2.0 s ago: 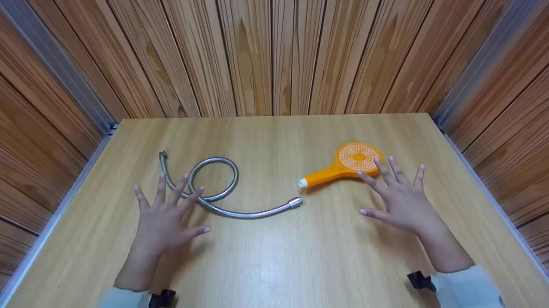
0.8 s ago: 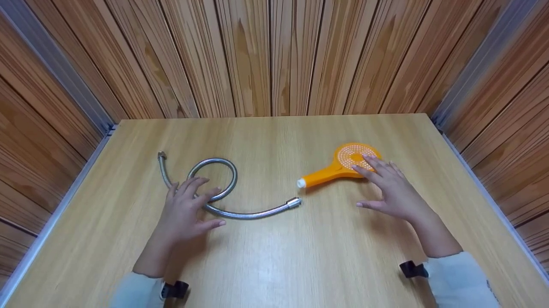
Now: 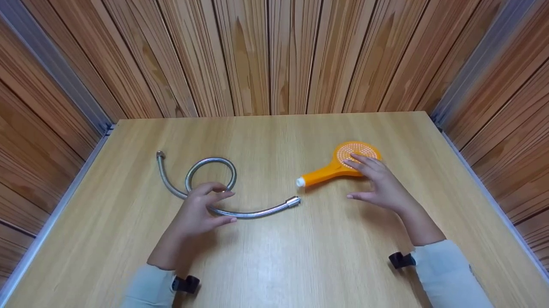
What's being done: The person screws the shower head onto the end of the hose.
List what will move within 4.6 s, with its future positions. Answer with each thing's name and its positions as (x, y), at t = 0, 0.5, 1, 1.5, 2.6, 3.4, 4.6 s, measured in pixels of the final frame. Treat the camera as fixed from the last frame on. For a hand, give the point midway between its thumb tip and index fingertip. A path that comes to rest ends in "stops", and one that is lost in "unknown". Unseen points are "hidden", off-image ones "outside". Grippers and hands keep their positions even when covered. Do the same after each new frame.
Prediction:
orange shower head: (340, 167) (340, 167) (340, 167) (341, 166) (353, 171) (353, 176) (353, 180)
left hand: (240, 207) (250, 205) (261, 203) (273, 203) (281, 203) (295, 204) (299, 204)
right hand: (349, 180) (343, 173) (335, 172) (331, 171) (339, 170) (338, 179) (337, 180)

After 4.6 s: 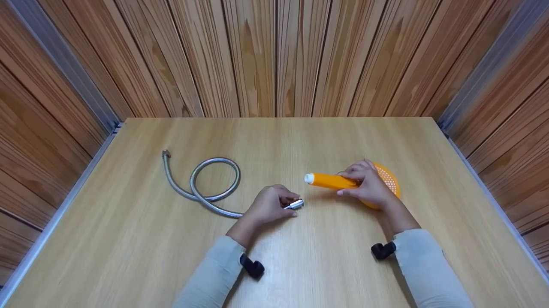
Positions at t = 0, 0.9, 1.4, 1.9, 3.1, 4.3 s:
left hand: (303, 206) (293, 194) (296, 198) (302, 202) (299, 200) (297, 201)
right hand: (341, 183) (342, 190) (341, 192) (339, 194) (335, 196) (334, 195)

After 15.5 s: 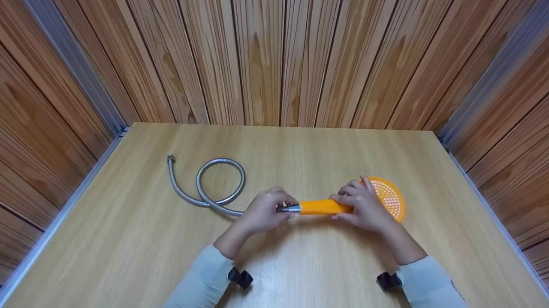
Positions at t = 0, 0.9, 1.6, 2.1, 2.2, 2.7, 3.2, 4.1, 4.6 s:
left hand: (301, 210) (302, 207) (300, 208) (299, 212) (299, 212) (299, 210) (291, 212) (284, 206) (284, 202)

